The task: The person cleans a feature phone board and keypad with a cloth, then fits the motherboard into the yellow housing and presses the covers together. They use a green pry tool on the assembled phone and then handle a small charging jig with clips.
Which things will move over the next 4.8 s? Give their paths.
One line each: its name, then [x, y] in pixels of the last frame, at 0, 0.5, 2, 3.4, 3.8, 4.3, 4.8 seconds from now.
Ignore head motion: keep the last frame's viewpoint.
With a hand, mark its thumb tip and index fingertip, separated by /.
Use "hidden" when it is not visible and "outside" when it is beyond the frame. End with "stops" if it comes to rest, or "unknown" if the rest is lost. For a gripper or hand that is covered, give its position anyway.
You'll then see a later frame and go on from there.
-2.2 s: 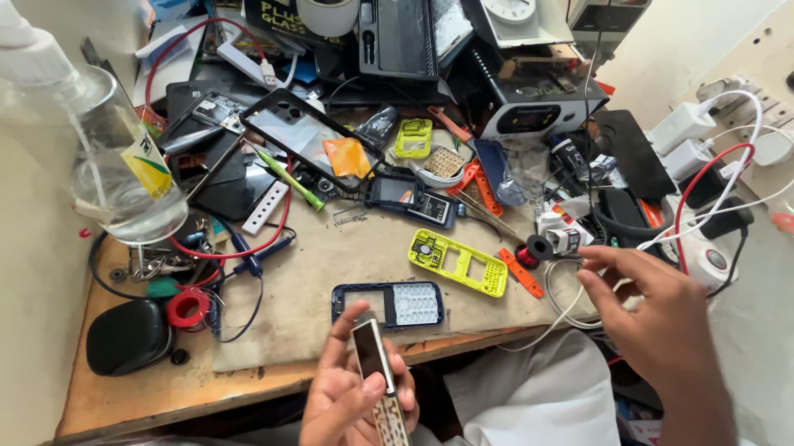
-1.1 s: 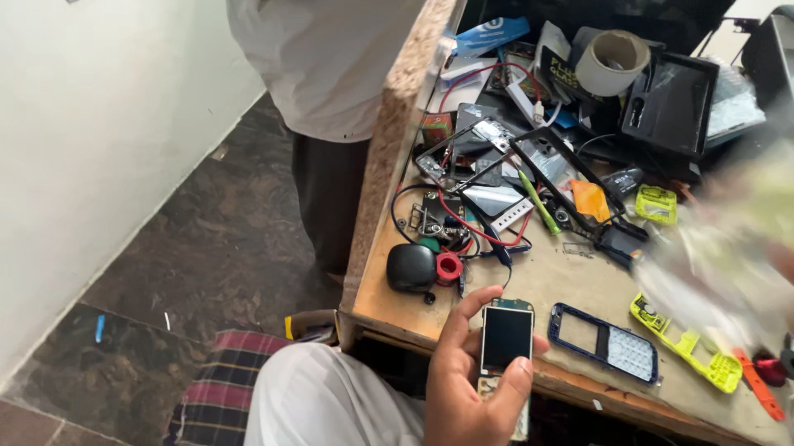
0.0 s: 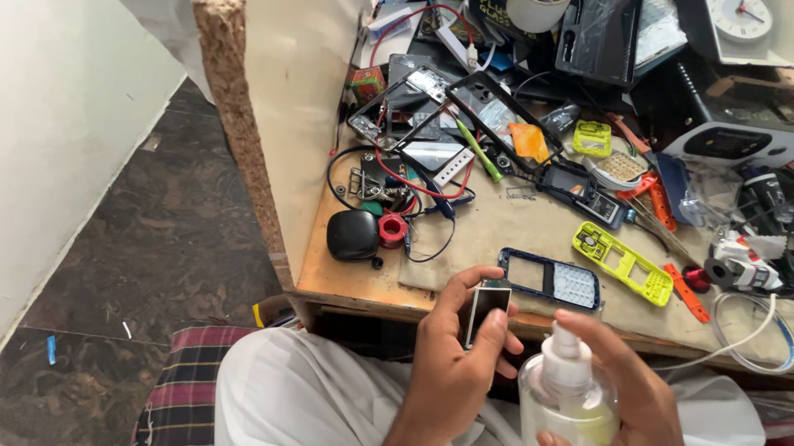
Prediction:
feature phone circuit board with screen: [488, 328] [496, 347] [498, 425] outside outside outside outside
clear spray bottle: [567, 396] [571, 402] hidden [414, 175] stops
left hand: [501, 313]/[501, 272] [485, 298]/[511, 283] [512, 384]/[532, 386] [548, 411]/outside [553, 417]/outside outside outside
right hand: [539, 426]/[563, 326] [531, 417]/[557, 326] outside [564, 444]/[572, 427] [570, 441]/[579, 436] outside outside

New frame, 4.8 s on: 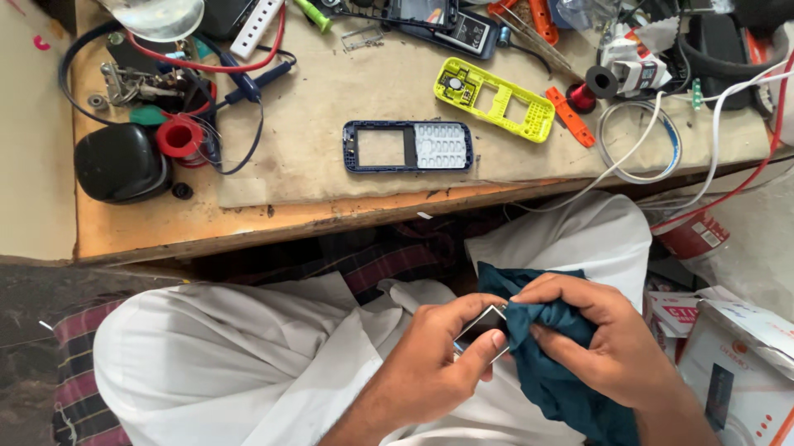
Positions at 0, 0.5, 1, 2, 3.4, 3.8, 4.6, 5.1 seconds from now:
feature phone circuit board with screen: [480, 337] [470, 335] [464, 336] [460, 323] [449, 301] [424, 316] [446, 334] [433, 321]
dark teal cloth: [561, 357] [564, 349] [583, 378] [548, 330] [548, 367] [533, 378] [554, 361] [550, 382]
left hand: [507, 336]/[516, 319] [492, 321]/[505, 297] [472, 303]/[482, 281] [425, 274]/[468, 264] [411, 257]/[453, 236] [392, 255]/[452, 221] [414, 276]/[490, 255] [392, 261]/[486, 234]
right hand: [540, 334]/[526, 310] [567, 324]/[567, 289] [493, 341]/[500, 317] [517, 269]/[547, 249] [503, 307]/[517, 295] [461, 328]/[466, 315] [456, 274]/[475, 268] [468, 351]/[475, 333]

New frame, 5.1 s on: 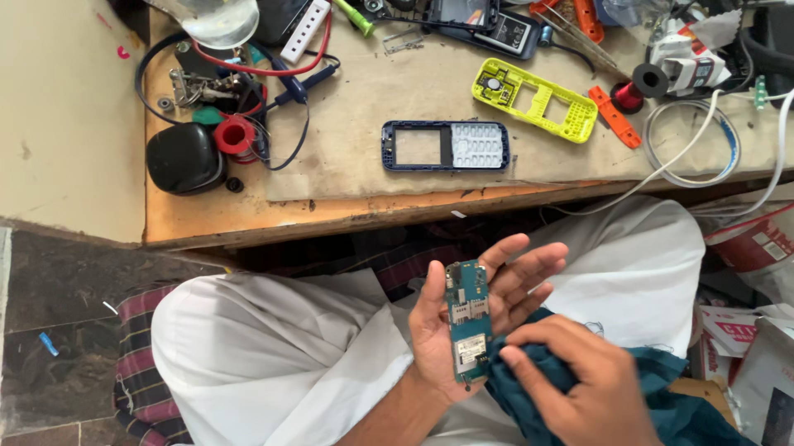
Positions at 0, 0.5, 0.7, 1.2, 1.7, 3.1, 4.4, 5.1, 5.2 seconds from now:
feature phone circuit board with screen: [469, 320] [479, 328] [490, 338] [508, 308] [478, 224] [457, 175] [458, 184] [429, 169] [428, 170]
dark teal cloth: [589, 390] [577, 367] [660, 396] hidden hidden hidden hidden hidden hidden
left hand: [429, 258]/[525, 235] [444, 263]/[532, 259] [446, 275]/[539, 293] [456, 256]/[546, 238] [389, 206]/[451, 142] [473, 202]/[443, 111] [450, 222]/[399, 144] [426, 202]/[402, 131] [425, 202]/[402, 130]
right hand: [503, 353]/[511, 335] [572, 416]/[572, 397] [690, 404]/[696, 387] [550, 368]/[568, 295] [514, 275]/[511, 206] [515, 197]/[532, 173] [535, 202]/[554, 190] [519, 208]/[529, 163] [512, 208]/[524, 162]

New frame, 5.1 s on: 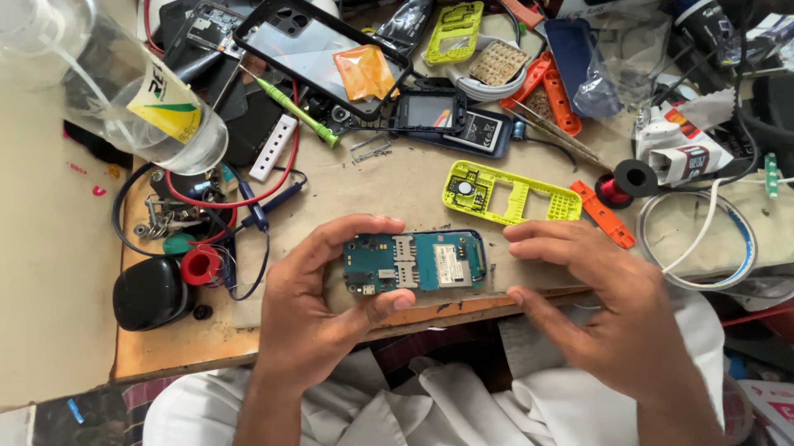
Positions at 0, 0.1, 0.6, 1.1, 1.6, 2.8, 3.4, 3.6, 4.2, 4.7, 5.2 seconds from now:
feature phone circuit board with screen: [413, 261] [412, 262] [387, 264] [391, 268] [401, 264] [385, 265] [381, 264] [382, 263] [387, 262] [422, 261] [420, 268]
dark blue phone front cover with keypad: [447, 233] [447, 233] [447, 233] [447, 233] [447, 233] [395, 268] [394, 265] [397, 264] [402, 263] [444, 275] [444, 275]
left hand: [411, 298]/[384, 223] [411, 297]/[384, 222] [379, 302]/[351, 230] [380, 309]/[355, 237] [393, 303]/[370, 235] [367, 295]/[350, 235] [359, 291]/[344, 229] [362, 291]/[344, 231] [366, 290]/[348, 229] [437, 293]/[431, 252] [437, 299]/[427, 267]
right hand: [513, 294]/[519, 249] [507, 294]/[513, 249] [478, 306]/[485, 251] [466, 304]/[475, 226] [458, 296]/[462, 220] [434, 295]/[438, 217] [429, 298]/[435, 220] [430, 300]/[436, 221] [456, 296]/[451, 253] [481, 284]/[471, 236] [482, 289]/[475, 249]

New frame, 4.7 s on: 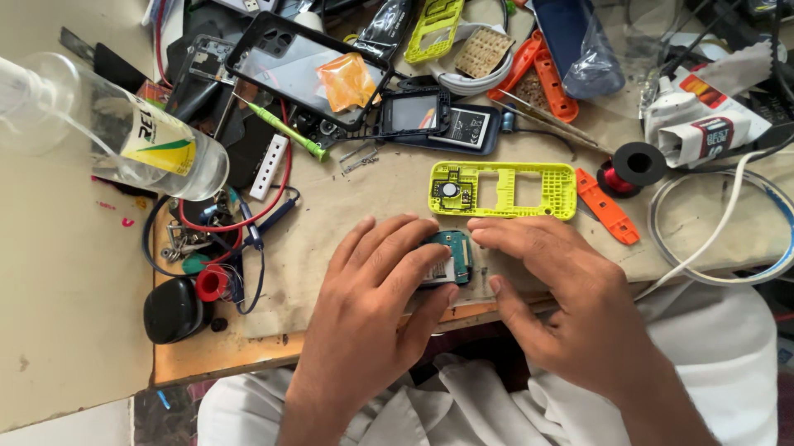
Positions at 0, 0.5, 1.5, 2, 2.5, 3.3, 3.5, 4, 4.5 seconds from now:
feature phone circuit board with screen: [432, 261] [430, 269] [412, 261] [403, 262] [391, 281] [398, 293] [412, 309] [451, 351] [450, 358]
dark blue phone front cover with keypad: [447, 282] [447, 282] [447, 282] [447, 282] [445, 276] [399, 242] stops
left hand: [450, 294]/[440, 253] [449, 300]/[437, 268] [447, 291]/[412, 243] [435, 294]/[396, 252] [418, 319]/[379, 271] [431, 337]/[394, 276] [441, 360]/[405, 298] [434, 409]/[421, 328] [428, 413]/[431, 335]
right hand: [495, 282]/[479, 233] [497, 287]/[484, 247] [530, 272]/[537, 247] [539, 304]/[541, 231] [523, 327]/[569, 201] [505, 305]/[525, 241] [518, 326]/[501, 302] [525, 384]/[510, 362] [504, 388]/[505, 343]

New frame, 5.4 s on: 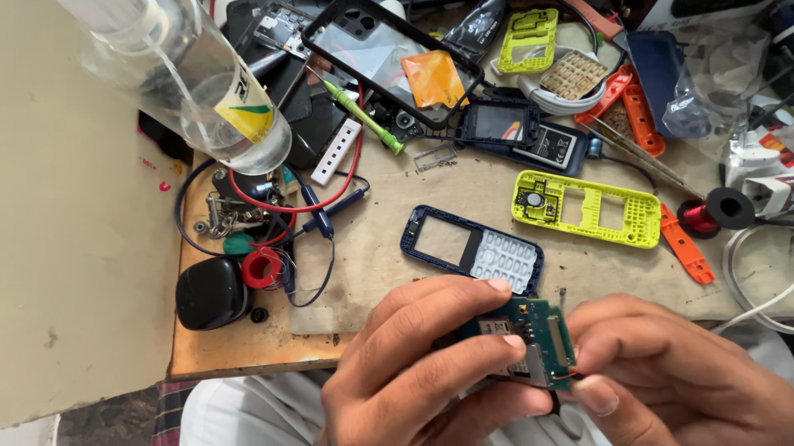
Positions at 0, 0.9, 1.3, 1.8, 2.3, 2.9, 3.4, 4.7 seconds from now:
feature phone circuit board with screen: [511, 344] [534, 382] [542, 392] [460, 320] [457, 331] [464, 326] [485, 272] [462, 272]
left hand: [557, 400]/[511, 335] outside/[537, 382] outside/[546, 386] [477, 382]/[460, 302] [478, 393]/[471, 322] [485, 386]/[477, 321] [491, 326]/[496, 275] [462, 315]/[473, 274]
right hand: [590, 385]/[578, 362] [624, 413]/[531, 369] [629, 424]/[530, 384] [549, 373]/[531, 343] [521, 370]/[485, 377] [529, 363]/[485, 360] [613, 293]/[597, 277] [592, 325]/[574, 308]

